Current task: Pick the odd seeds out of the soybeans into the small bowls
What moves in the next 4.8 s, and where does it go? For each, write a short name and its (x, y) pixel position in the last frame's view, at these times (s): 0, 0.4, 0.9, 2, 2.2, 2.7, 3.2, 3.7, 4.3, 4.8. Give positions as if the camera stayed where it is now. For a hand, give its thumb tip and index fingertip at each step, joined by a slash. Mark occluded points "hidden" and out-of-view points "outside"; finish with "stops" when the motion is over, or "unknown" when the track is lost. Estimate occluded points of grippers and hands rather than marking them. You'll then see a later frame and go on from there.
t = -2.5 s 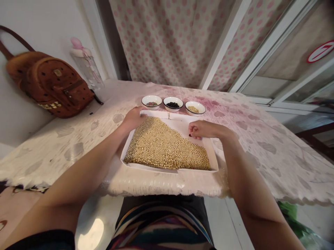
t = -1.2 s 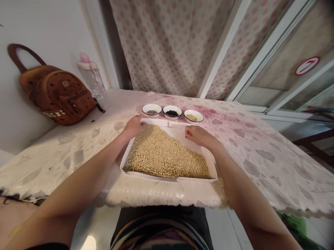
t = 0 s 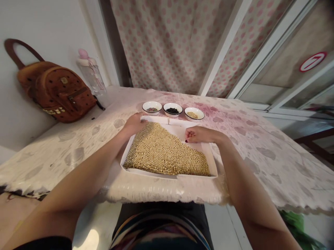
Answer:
small yellow soybean: hidden hidden hidden hidden hidden hidden (181, 138) (184, 130) (203, 116) hidden
right hand: (189, 142)/(189, 141) (190, 141)/(188, 140) (189, 137)/(187, 137) (180, 136)/(181, 135) (181, 137)/(181, 136) (181, 136)/(182, 135) (184, 137)/(183, 137) (187, 130)/(186, 130) (203, 114)/(203, 113) (181, 138)/(181, 137)

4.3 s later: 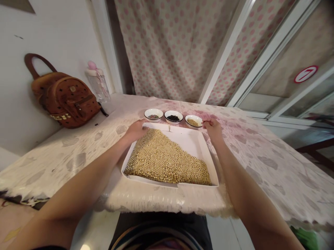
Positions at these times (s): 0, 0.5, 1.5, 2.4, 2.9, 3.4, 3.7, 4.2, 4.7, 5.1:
small yellow soybean: hidden hidden hidden (182, 145) (187, 130) (201, 123) hidden hidden hidden hidden
right hand: (203, 122)/(203, 121) (182, 145)/(182, 144) (184, 144)/(183, 144) (186, 144)/(184, 144) (190, 132)/(188, 131) (203, 124)/(201, 123) (184, 134)/(185, 134) (182, 141)/(182, 141) (184, 143)/(183, 143) (188, 138)/(185, 138)

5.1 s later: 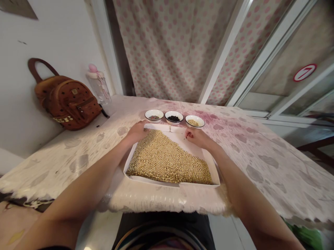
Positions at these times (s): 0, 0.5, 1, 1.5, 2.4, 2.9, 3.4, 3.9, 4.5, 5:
small yellow soybean: hidden hidden hidden (182, 145) (200, 124) hidden hidden hidden hidden hidden
small yellow soybean: hidden hidden hidden hidden hidden hidden hidden (179, 142) (200, 123) hidden
right hand: (189, 138)/(186, 138) (184, 139)/(182, 139) (183, 144)/(183, 145) (185, 144)/(184, 144) (200, 124)/(200, 124) (189, 129)/(189, 129) (180, 142)/(180, 142) (182, 143)/(181, 143) (201, 124)/(201, 123) (183, 137)/(178, 139)

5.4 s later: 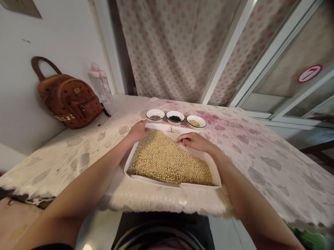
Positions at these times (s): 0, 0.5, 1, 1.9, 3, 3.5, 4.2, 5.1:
small yellow soybean: hidden (179, 142) (180, 141) (202, 123) hidden hidden hidden hidden
small yellow soybean: hidden hidden hidden hidden (185, 146) (188, 137) (199, 123) hidden
right hand: (184, 141)/(176, 144) (183, 142)/(180, 142) (184, 141)/(182, 142) (202, 124)/(201, 124) (188, 146)/(187, 146) (191, 135)/(190, 136) (199, 124)/(199, 124) (181, 142)/(180, 142)

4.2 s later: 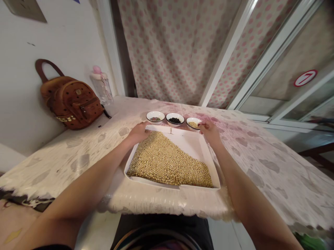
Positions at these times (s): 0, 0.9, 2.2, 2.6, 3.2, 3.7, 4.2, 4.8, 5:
small yellow soybean: hidden hidden (178, 143) (191, 129) hidden hidden hidden hidden hidden
small yellow soybean: hidden hidden hidden hidden hidden hidden (182, 146) (196, 127) (200, 125)
right hand: (199, 126)/(199, 126) (181, 144)/(180, 144) (182, 144)/(181, 144) (192, 131)/(192, 131) (196, 128)/(197, 128) (184, 149)/(185, 149) (184, 146)/(184, 146) (197, 128)/(196, 127) (202, 127)/(201, 125)

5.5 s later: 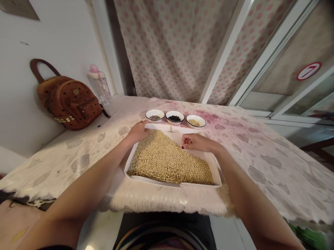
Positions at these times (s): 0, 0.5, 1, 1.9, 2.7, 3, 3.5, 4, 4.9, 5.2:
small yellow soybean: hidden (183, 146) (192, 127) hidden hidden hidden hidden hidden hidden hidden
small yellow soybean: hidden hidden hidden hidden (185, 144) (198, 124) hidden hidden hidden hidden
small yellow soybean: hidden hidden hidden hidden hidden hidden hidden hidden (180, 141) (199, 124)
right hand: (184, 146)/(184, 145) (185, 146)/(185, 146) (194, 129)/(193, 129) (190, 151)/(191, 150) (190, 143)/(189, 144) (199, 126)/(198, 125) (198, 124)/(196, 123) (186, 141)/(177, 145) (184, 141)/(183, 141) (200, 124)/(200, 123)

